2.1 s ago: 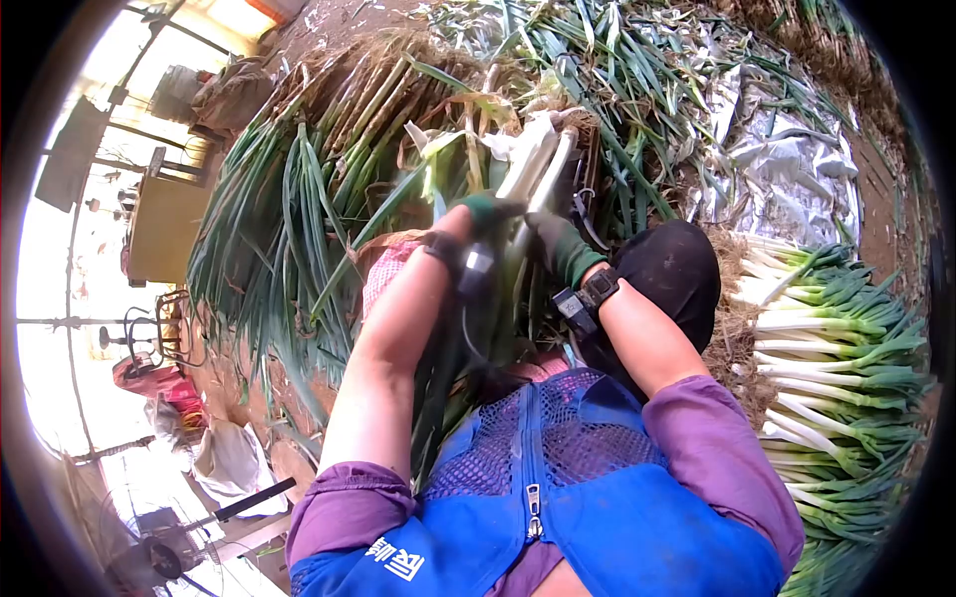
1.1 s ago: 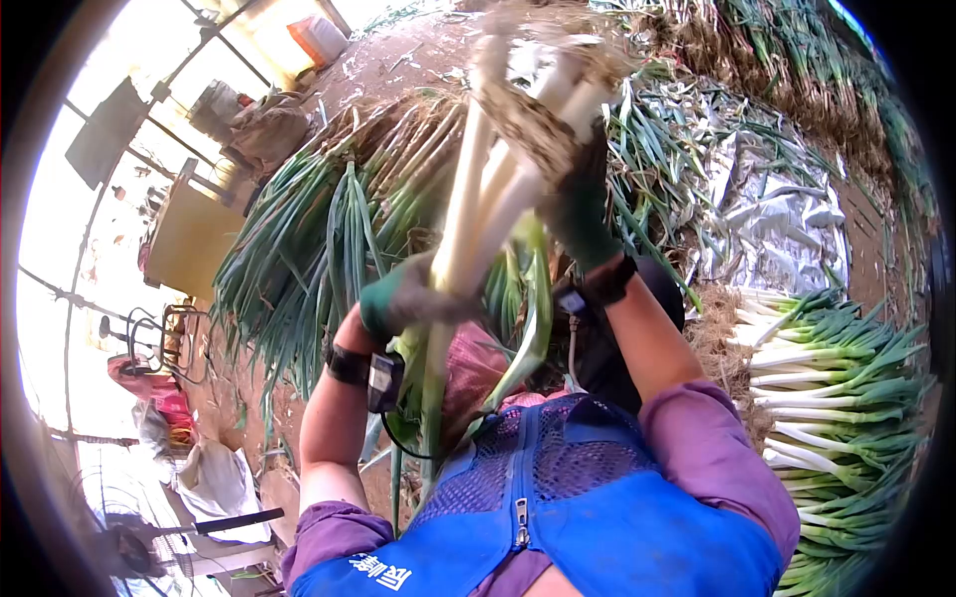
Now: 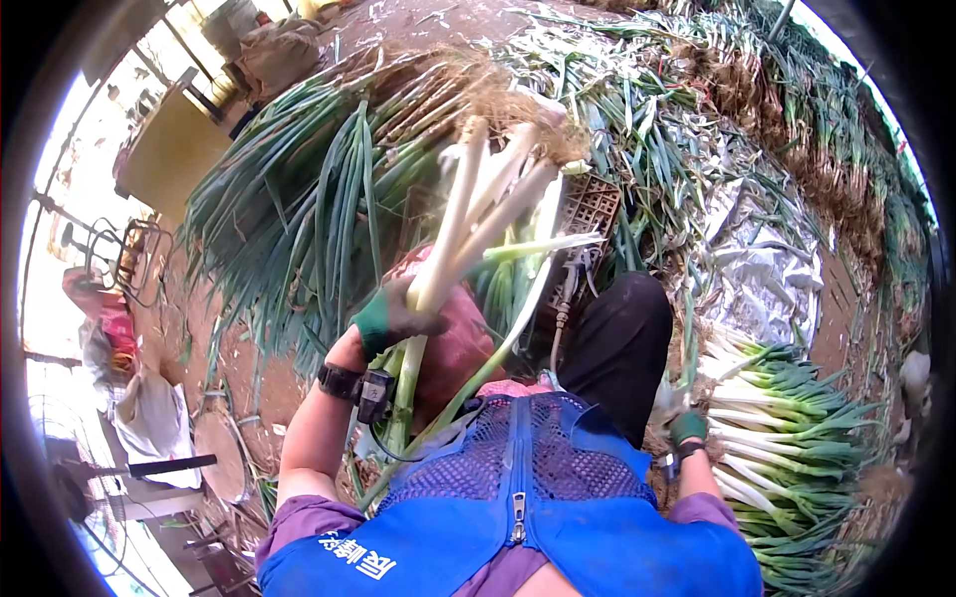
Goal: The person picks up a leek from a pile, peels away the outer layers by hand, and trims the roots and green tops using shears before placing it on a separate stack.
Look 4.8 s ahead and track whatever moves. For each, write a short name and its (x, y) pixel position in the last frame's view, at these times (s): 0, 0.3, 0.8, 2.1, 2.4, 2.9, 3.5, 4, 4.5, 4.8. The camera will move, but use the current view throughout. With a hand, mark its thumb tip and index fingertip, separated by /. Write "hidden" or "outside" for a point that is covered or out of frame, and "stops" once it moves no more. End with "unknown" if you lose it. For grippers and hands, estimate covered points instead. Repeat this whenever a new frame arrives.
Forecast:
bunch of leeks: (432, 287) (454, 297) (458, 300) (470, 310) (475, 308) (480, 307) (478, 304) (485, 320) (484, 319) (493, 322)
handful of leek peelings: (680, 391) (695, 349) (645, 71) hidden hidden hidden hidden hidden hidden hidden
left hand: (445, 324)/(443, 294) (465, 327)/(466, 291) (471, 329)/(467, 289) (473, 338)/(478, 299) (479, 336)/(481, 301) (483, 337)/(484, 302) (481, 334)/(486, 294) (489, 348)/(490, 321) (488, 343)/(483, 316) (495, 347)/(496, 317)
right hand: (677, 412)/(687, 411) (700, 328)/(703, 331) (564, 201)/(565, 197) (718, 201)/(711, 205) (637, 229)/(629, 221) (718, 191)/(712, 191) (706, 155)/(694, 154) (579, 198)/(573, 173) (693, 125)/(689, 129) (587, 230)/(575, 203)

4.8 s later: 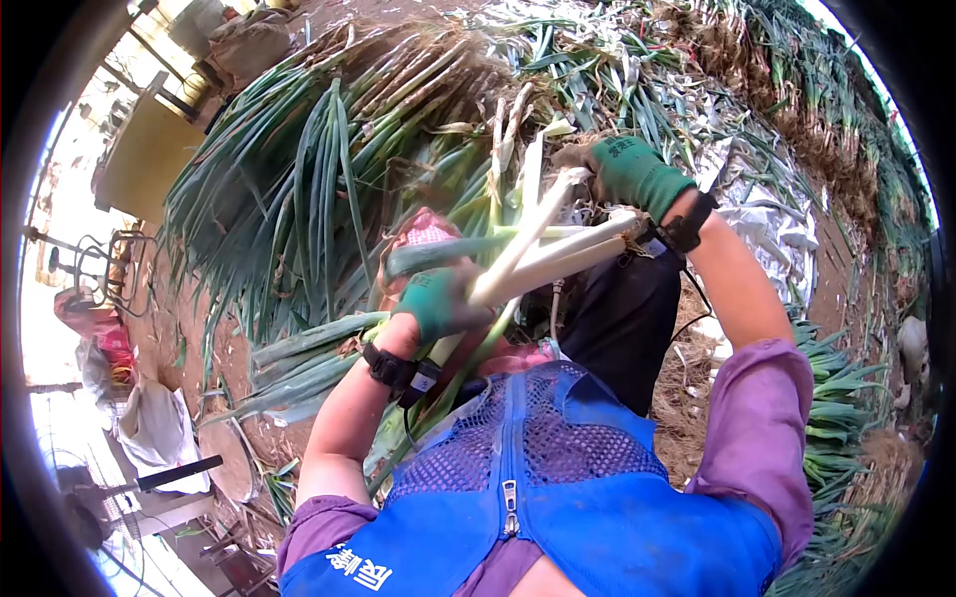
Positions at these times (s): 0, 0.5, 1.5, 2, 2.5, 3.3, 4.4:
bunch of leeks: (484, 290) (479, 287) (248, 221) (217, 302) (187, 281) (148, 359) (113, 370)
left hand: (487, 316)/(486, 284) (485, 314)/(484, 276) (240, 187)/(240, 149) (189, 207)/(179, 165) (134, 184)/(120, 168) (48, 277)/(57, 242) unknown
right hand: (576, 187)/(562, 160) (674, 85)/(673, 82) (347, 199)/(344, 164) (316, 362)/(319, 355) (301, 403)/(294, 387) (294, 234)/(285, 210) (314, 298)/(307, 283)

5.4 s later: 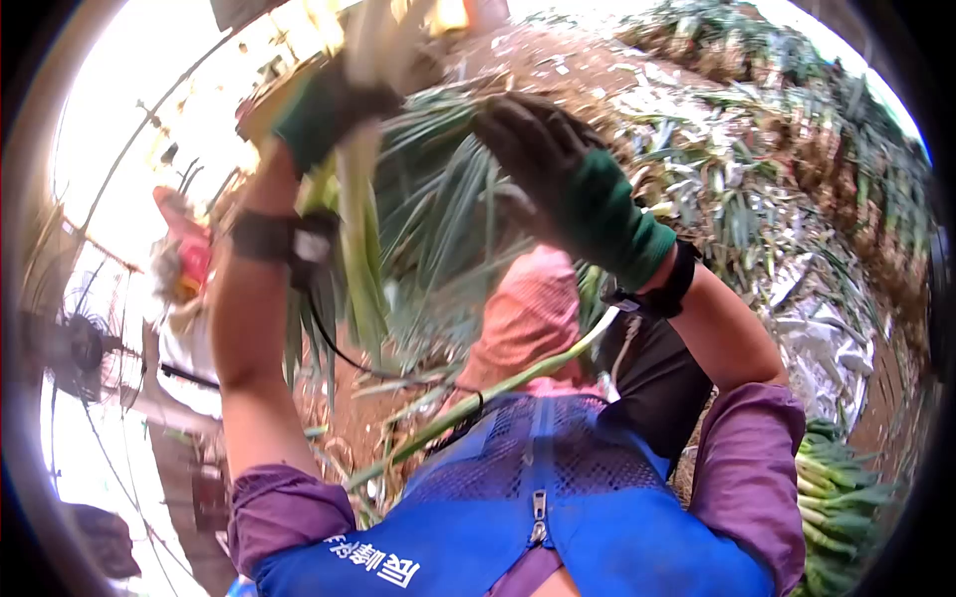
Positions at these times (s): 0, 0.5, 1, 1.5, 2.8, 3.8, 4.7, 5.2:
bunch of leeks: (363, 134) (658, 265) (893, 392) (827, 547) (806, 501) (816, 452) (776, 324) hidden
long single leek: (523, 379) (523, 379) (523, 379) (523, 379) (609, 328) (648, 269) (583, 204) (604, 222)
strip of leek skin: hidden hidden hidden hidden hidden hidden (619, 174) (655, 217)
left hand: (395, 100)/(381, 74) (621, 302)/(632, 274) (654, 199)/(669, 151) (669, 275)/(673, 262) (614, 328)/(605, 326) (642, 251)/(642, 258) (590, 199)/(600, 207) (613, 235)/(627, 257)
right hand: (506, 183)/(481, 123) (611, 248)/(608, 229) (882, 350)/(898, 334) (823, 530)/(815, 540) (797, 491)/(784, 525) (812, 444)/(820, 463) (597, 275)/(616, 267) (700, 198)/(695, 202)

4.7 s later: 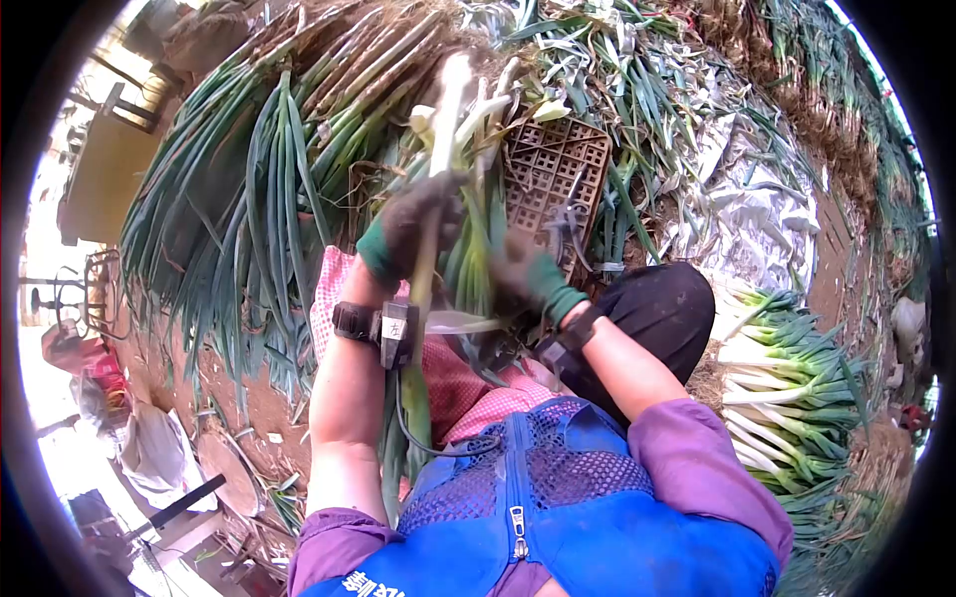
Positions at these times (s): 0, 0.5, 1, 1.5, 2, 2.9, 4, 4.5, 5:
long single leek: (427, 246) (477, 282) (418, 331) (461, 321) (669, 405) (760, 456) (795, 397) stops
strip of leek skin: (481, 116) (550, 143) (761, 323) (701, 150) hidden hidden hidden hidden hidden
thin leek: hidden hidden hidden hidden hidden hidden (488, 178) (485, 170) (558, 176)
left hand: (441, 181)/(462, 179) (499, 272)/(530, 279) (435, 276)/(466, 266) (514, 174)/(540, 175) (652, 340)/(653, 307) (559, 316)/(561, 331) (584, 346)/(572, 339) (495, 186)/(468, 173) (550, 210)/(541, 193)
right hand: (487, 257)/(510, 225) (616, 108)/(608, 110) (750, 324)/(748, 321) (756, 166)/(764, 133) (759, 286)/(756, 274) (755, 425)/(748, 425) (565, 268)/(592, 243) (568, 257)/(608, 212) (568, 273)/(589, 248)

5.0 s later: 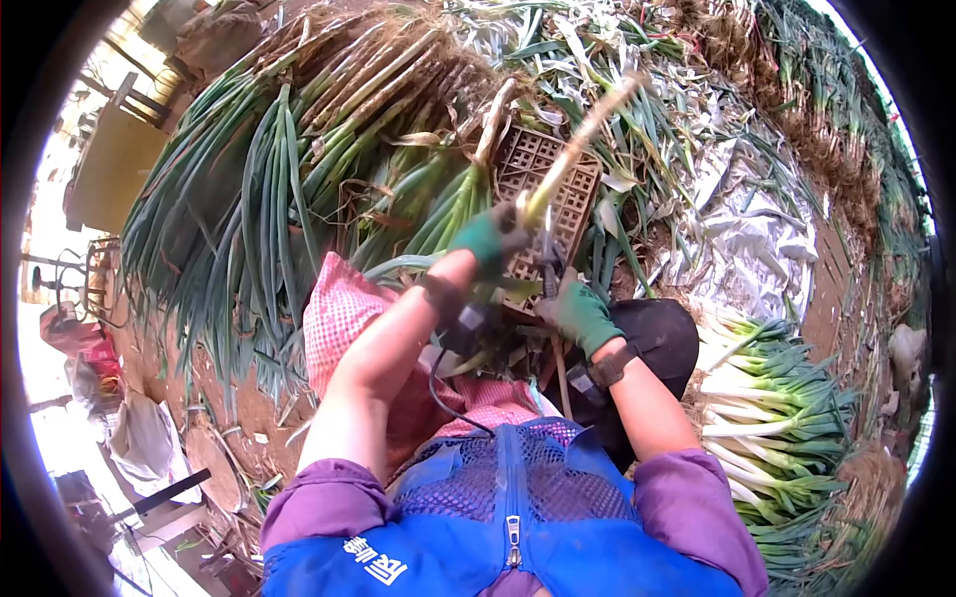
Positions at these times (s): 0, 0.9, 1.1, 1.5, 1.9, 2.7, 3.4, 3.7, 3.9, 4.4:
metal hand tool with hose: (548, 261) (549, 352) (550, 347) (549, 224) (546, 229) (539, 281) (534, 295) (561, 227) (544, 270) (544, 278)
thin leek: (535, 206) (511, 325) (506, 330) (492, 315) (493, 295) (470, 287) stops
leafy leek: (476, 172) (476, 172) (476, 172) (476, 172) (476, 172) (485, 185) (510, 221) (513, 221) (508, 216) (505, 232)
left hand: (528, 238)/(522, 221) (517, 333)/(520, 322) (514, 338)/(522, 326) (510, 337)/(510, 331) (515, 335)/(517, 327) (470, 243)/(451, 220) (488, 271)/(484, 250) (489, 273)/(480, 247) (484, 262)/(479, 235) (488, 298)/(471, 286)
right hand: (544, 301)/(569, 276) (552, 415)/(559, 392) (541, 410)/(559, 386) (532, 260)/(555, 252) (529, 261)/(553, 253) (529, 320)/(554, 296) (522, 337)/(539, 316) (541, 258)/(561, 252) (526, 313)/(539, 294) (536, 316)/(552, 295)

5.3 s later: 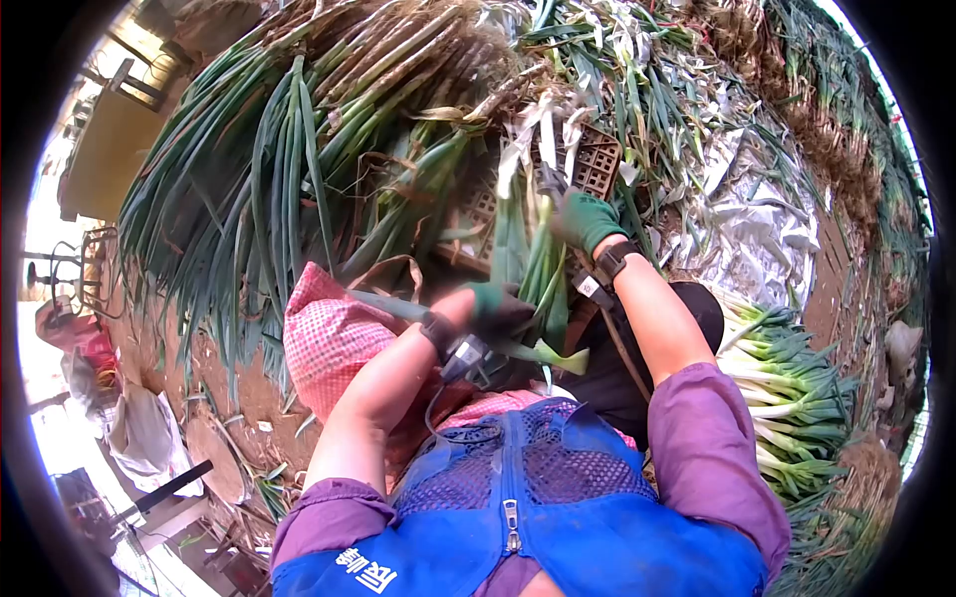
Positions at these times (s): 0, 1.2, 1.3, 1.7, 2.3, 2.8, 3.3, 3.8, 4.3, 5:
metal hand tool with hose: (551, 187) (529, 255) (531, 252) (529, 225) (527, 173) (509, 239) (512, 244) (517, 251) (534, 172) (532, 183)
leafy leek: (512, 216) (544, 202) stops
leek with brown skin: (463, 134) (494, 161) (496, 166) (495, 169) (496, 173) (516, 182) (516, 182) (516, 182) (493, 216) (491, 213)
leek with brown skin: hidden hidden hidden hidden hidden (483, 169) (492, 174) (496, 176) (475, 192) (471, 201)
left hand: (542, 311)/(523, 304) (483, 226)/(480, 218) (481, 228)/(477, 220) (473, 205)/(482, 221) (475, 214)/(464, 217) (489, 212)/(464, 193) (492, 218)/(473, 203) (501, 220)/(495, 211) (493, 260)/(492, 249) (488, 257)/(483, 262)
right hand: (556, 211)/(572, 206) (537, 298)/(542, 274) (533, 289)/(541, 270) (529, 260)/(540, 250) (527, 205)/(541, 202) (518, 275)/(532, 262) (520, 286)/(532, 265) (519, 295)/(540, 270) (524, 199)/(539, 208) (529, 211)/(543, 212)

